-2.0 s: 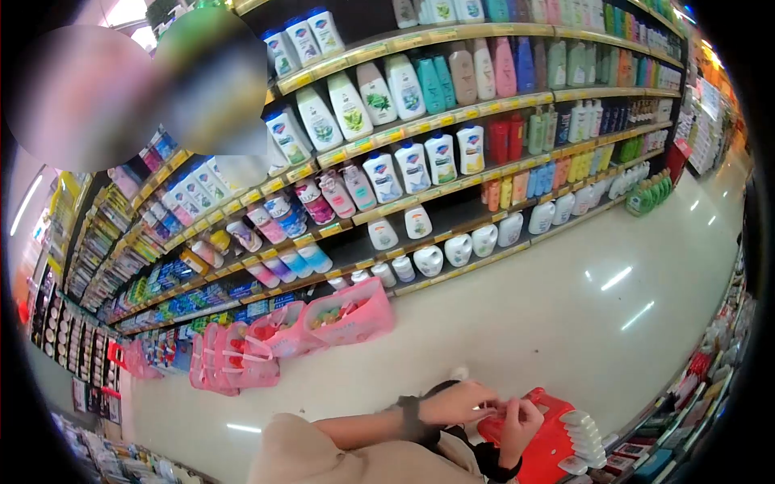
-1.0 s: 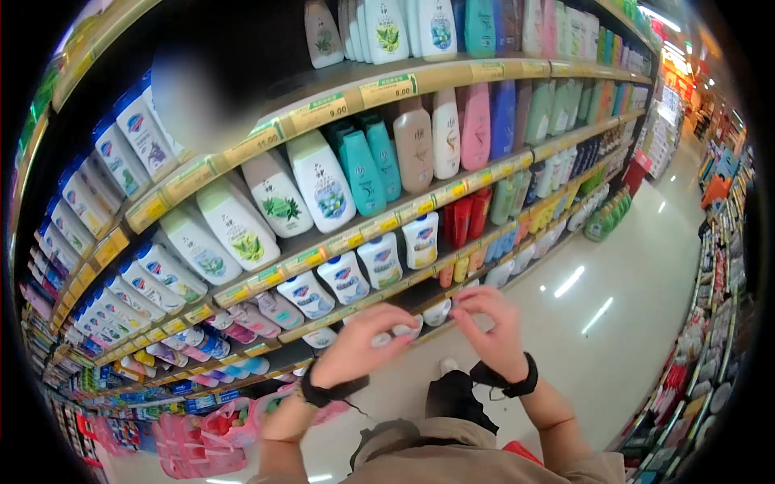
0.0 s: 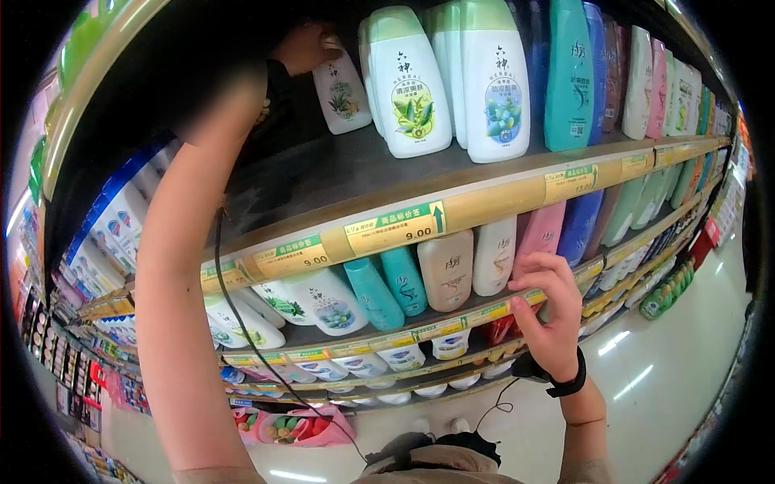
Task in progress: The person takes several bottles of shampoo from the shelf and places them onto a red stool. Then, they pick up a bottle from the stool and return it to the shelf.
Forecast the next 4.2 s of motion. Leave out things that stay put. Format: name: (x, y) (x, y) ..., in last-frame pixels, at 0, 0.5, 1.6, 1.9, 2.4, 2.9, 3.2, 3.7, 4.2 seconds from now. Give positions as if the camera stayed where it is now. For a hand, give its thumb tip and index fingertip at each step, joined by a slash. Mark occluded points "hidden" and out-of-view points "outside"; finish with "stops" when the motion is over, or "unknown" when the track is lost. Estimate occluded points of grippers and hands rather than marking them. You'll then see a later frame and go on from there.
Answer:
white shampoo bottle with dark green herb label: (340, 90) (312, 92) (308, 101) (283, 127) stops
white bottle with green cap and yellow-green leaf label: (408, 83) (408, 83) (408, 83) (408, 83) (411, 94) (414, 92) (414, 94) (401, 98) (404, 97)
left hand: (337, 53)/(333, 30) (313, 49)/(302, 32) (308, 53)/(311, 31) outside/(357, 3) (381, 8)/(381, 7) (379, 14)/(384, 14) (380, 14)/(387, 15) (380, 4)/(390, 11) (386, 1)/(398, 6)
right hand: (514, 301)/(516, 286) (508, 306)/(510, 295) (521, 302)/(522, 290) (503, 194)/(517, 129) (352, 43)/outside (370, 52)/(387, 19) (371, 50)/(390, 20) (368, 53)/(382, 36) (360, 53)/(387, 10)

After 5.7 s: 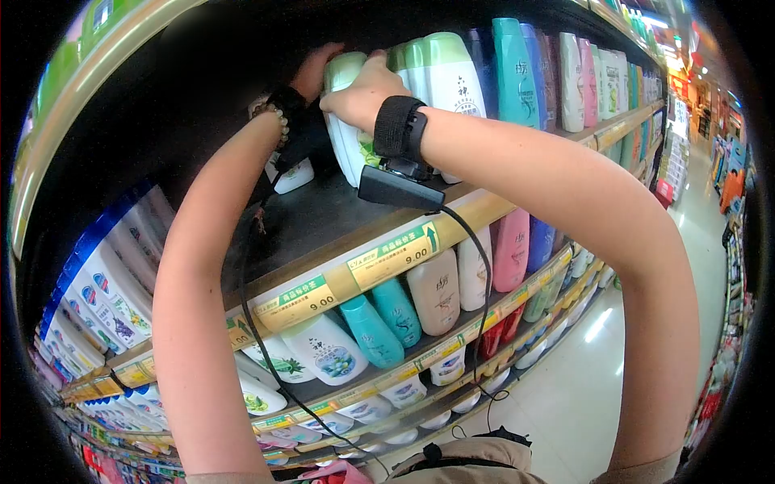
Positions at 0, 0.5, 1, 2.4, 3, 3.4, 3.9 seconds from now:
white shampoo bottle with pale green cap: hidden hidden hidden (312, 113) (316, 132) stops
left hand: (337, 61)/(345, 48) (333, 54)/(334, 51) (330, 45)/(341, 48) (310, 92)/(327, 59) (311, 98)/(339, 59) (306, 107)/(336, 72) (302, 102)/(336, 61)

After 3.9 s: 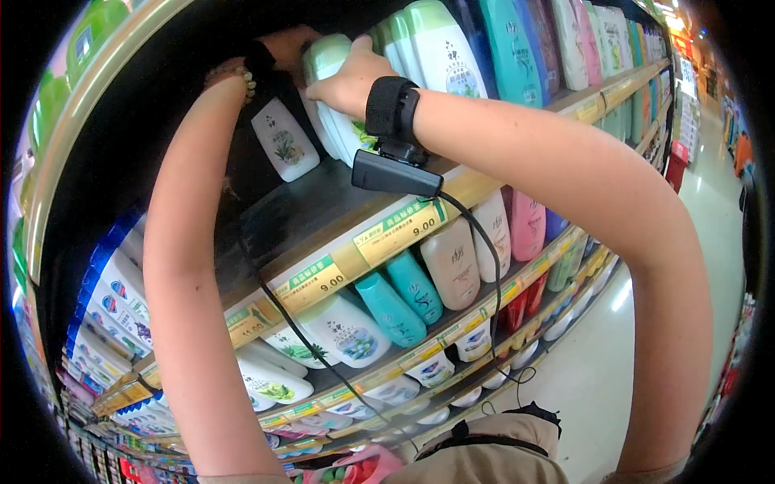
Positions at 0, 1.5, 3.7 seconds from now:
white bottle with green cap and yellow-green leaf label: (345, 116) (356, 112) (388, 84)

